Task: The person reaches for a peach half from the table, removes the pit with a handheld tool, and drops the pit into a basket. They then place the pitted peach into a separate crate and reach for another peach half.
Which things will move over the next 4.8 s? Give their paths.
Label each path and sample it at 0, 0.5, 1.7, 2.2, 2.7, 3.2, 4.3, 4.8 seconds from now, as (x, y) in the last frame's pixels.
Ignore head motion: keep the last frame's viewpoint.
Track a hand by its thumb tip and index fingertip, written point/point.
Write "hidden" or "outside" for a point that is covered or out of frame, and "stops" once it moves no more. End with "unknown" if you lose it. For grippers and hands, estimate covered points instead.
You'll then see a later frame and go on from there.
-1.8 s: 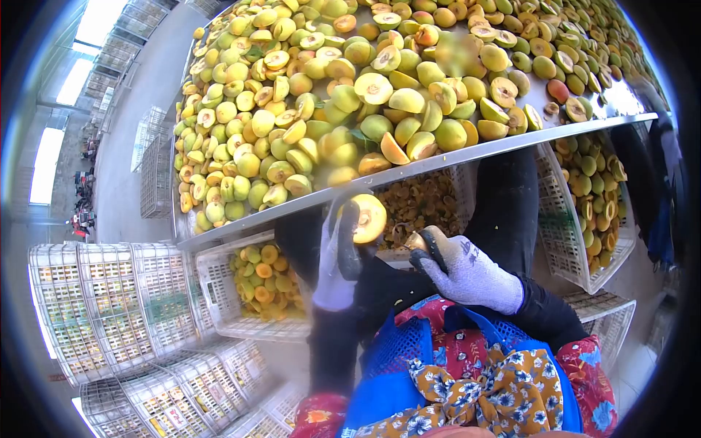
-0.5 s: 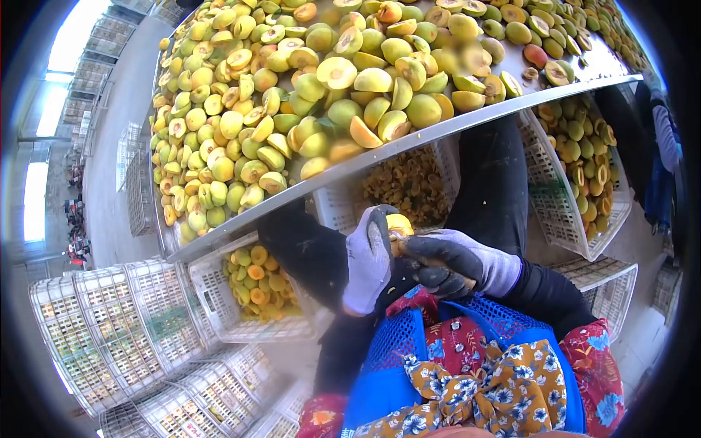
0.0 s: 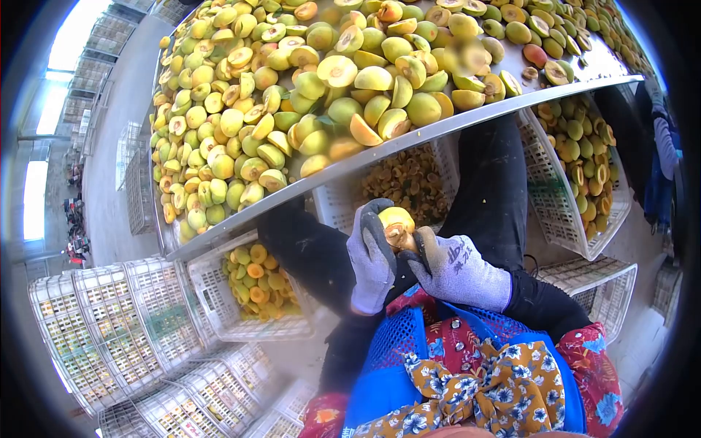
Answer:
wooden-handled pitting tool: (410, 242) (418, 233) (414, 244) (417, 247) (420, 256) (407, 228) (397, 244) (405, 247)
yellow-green peach half: (273, 180) (273, 180) (273, 180) (273, 180) (273, 180) (273, 180) (373, 237) (393, 233)
left hand: (370, 215)/(385, 206) (359, 214)/(379, 210) (371, 216)/(387, 214) (378, 223)/(391, 215) (380, 216)/(400, 206) (248, 220)/(227, 205) (349, 226)/(366, 215) (373, 223)/(389, 220)
right hand: (410, 260)/(422, 248) (416, 252)/(423, 227) (417, 261)/(425, 240) (414, 257)/(416, 266) (417, 243)/(419, 264) (398, 213)/(381, 215) (398, 266)/(404, 247) (398, 254)/(405, 277)

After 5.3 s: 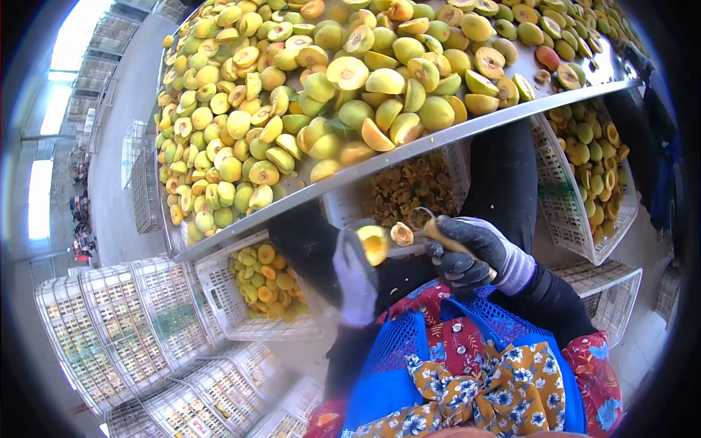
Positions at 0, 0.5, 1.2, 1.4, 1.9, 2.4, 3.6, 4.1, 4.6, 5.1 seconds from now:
wooden-handled pitting tool: (447, 241) (430, 239) (407, 235) (409, 243) (416, 250) (450, 264) (445, 246) (428, 236) (411, 248) (416, 254)
golden peach half: (325, 171) (320, 167) (384, 228) (392, 235) (407, 236) (420, 235) hidden hidden hidden hidden
yellow-green peach half: (324, 148) (324, 148) (324, 148) (324, 148) (324, 148) (324, 148) (324, 146) (348, 216) (394, 241) (403, 240)
left hand: (345, 234)/(364, 224) (324, 167)/(301, 162) (350, 212)/(380, 204) (365, 219)/(385, 214) (386, 221)/(403, 222) (405, 227)/(420, 223) (334, 157)/(304, 134) (353, 236)/(334, 197) (368, 232)/(383, 216) (383, 227)/(398, 221)
right hand: (445, 219)/(440, 251) (426, 222)/(428, 251) (410, 260)/(419, 235) (411, 265)/(416, 242) (412, 257)/(411, 275) (438, 248)/(432, 271) (435, 225)/(425, 251) (430, 249)/(431, 248) (415, 272)/(425, 249) (414, 266)/(421, 260)

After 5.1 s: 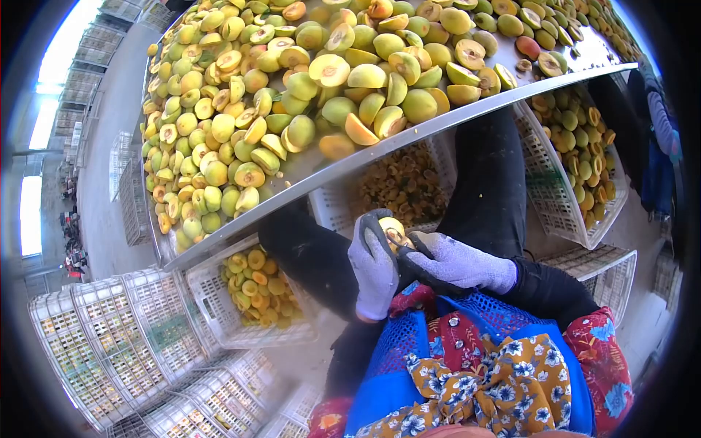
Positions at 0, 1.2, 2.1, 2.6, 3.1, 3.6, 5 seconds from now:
wooden-handled pitting tool: (406, 246) (401, 244) (440, 232) (442, 229) (408, 217) (437, 247) (436, 265)
yellow-green peach half: (392, 233) (389, 227) (272, 263) hidden hidden hidden hidden
orange peach half: (336, 146) (336, 146) (336, 146) (332, 143) (388, 210) (405, 216) (352, 236)
left hand: (371, 220)/(386, 214) (366, 234)/(380, 208) (273, 255)/(256, 252) (332, 139)/(315, 130) (356, 191)/(382, 185) (383, 204)/(404, 196) (342, 228)/(346, 222)
right hand: (405, 258)/(411, 252) (399, 252)/(395, 260) (432, 211)/(418, 237) (430, 214)/(416, 231) (415, 240)/(423, 224) (423, 224)/(425, 254) (420, 245)/(421, 273)

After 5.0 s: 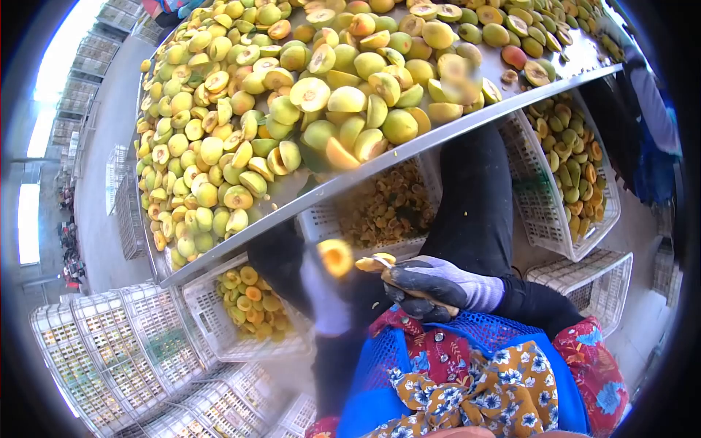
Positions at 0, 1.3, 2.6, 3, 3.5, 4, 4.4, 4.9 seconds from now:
wooden-handled pitting tool: (412, 289) (392, 247) (409, 260) (356, 231) (361, 225) (389, 201) (410, 214) (387, 240)
orange-faced peach half: (341, 154) (370, 241) hidden hidden hidden hidden hidden hidden
yellow-green peach half: (238, 198) (238, 198) (216, 210) (263, 199) (333, 208) (361, 187) (348, 201) (366, 234)
left hand: (324, 251)/(330, 244) (342, 223)/(369, 218) (242, 208)/(223, 189) (274, 197)/(266, 185) (305, 201)/(335, 195) (358, 196)/(354, 179) (352, 208)/(329, 190) (334, 223)/(363, 212)
right hand: (395, 271)/(397, 296) (395, 265)/(405, 247) (398, 240)/(400, 265) (361, 255)/(367, 244) (361, 243)/(373, 234) (387, 208)/(384, 228) (409, 229)/(414, 226) (393, 261)/(402, 242)

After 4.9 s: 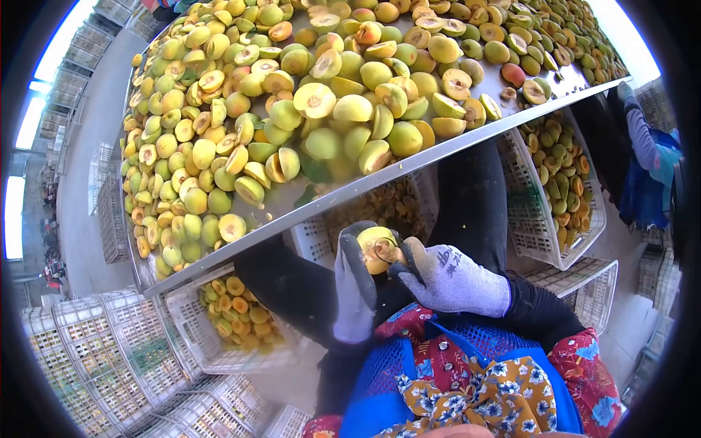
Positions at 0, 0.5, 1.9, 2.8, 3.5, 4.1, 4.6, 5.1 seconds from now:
wooden-handled pitting tool: (394, 254) (429, 284) (417, 275) (401, 256) (436, 270) (416, 279) (388, 261) (395, 277)
yellow-green peach half: (376, 249) (391, 255) hidden hidden hidden hidden hidden hidden
large pale peach half: (314, 101) (314, 101) (314, 101) (385, 244) (353, 248) hidden hidden hidden
green-yellow peach half: (249, 191) (249, 191) (249, 191) (249, 191) (249, 191) (257, 194) (355, 262) (375, 262)
left hand: (341, 236)/(368, 225) (372, 248)/(380, 230) (253, 161)/(222, 156) (359, 228)/(383, 225) (321, 248)/(332, 235) (264, 203)/(237, 180) (318, 246)/(351, 234) (361, 262)/(362, 245)
right hand: (400, 275)/(409, 256) (414, 264)/(419, 294) (403, 259)/(395, 277) (405, 274)/(417, 256) (429, 245)/(432, 280) (402, 263)/(407, 286) (392, 280)/(399, 266) (391, 291)/(397, 299)

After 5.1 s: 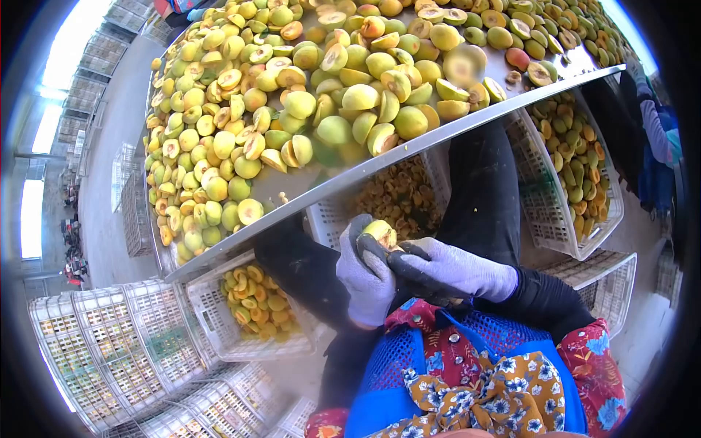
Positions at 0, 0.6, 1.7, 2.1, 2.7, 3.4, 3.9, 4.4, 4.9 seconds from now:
wooden-handled pitting tool: (399, 250) (428, 276) (400, 234) (390, 235) (420, 265) (424, 251) (429, 248) (413, 243) (398, 239)
green-yellow peach half: (379, 235) (401, 245) hidden hidden hidden hidden hidden hidden hidden
yellow peach half: (274, 160) (274, 160) (274, 176) (370, 228) (395, 239) hidden hidden hidden hidden
pale yellow peach half: hidden hidden hidden hidden hidden hidden (191, 206) (278, 168) (378, 235)
peach pit with yellow flesh: hidden hidden hidden (377, 230) (394, 246) (395, 230) (403, 219) (385, 221) hidden
left hand: (364, 232)/(366, 219) (386, 238)/(398, 229) (278, 181)/(261, 170) (333, 215)/(362, 207) (367, 229)/(392, 219) (223, 244)/(206, 245) (210, 205)/(181, 192) (285, 170)/(267, 156) (347, 218)/(374, 211)
right hand: (393, 262)/(401, 273) (412, 255)/(420, 285) (400, 242)/(402, 257) (393, 256)/(404, 239) (408, 243)/(415, 276) (415, 230)/(402, 247) (418, 231)/(407, 248) (408, 244)/(397, 223) (400, 256)/(413, 243)

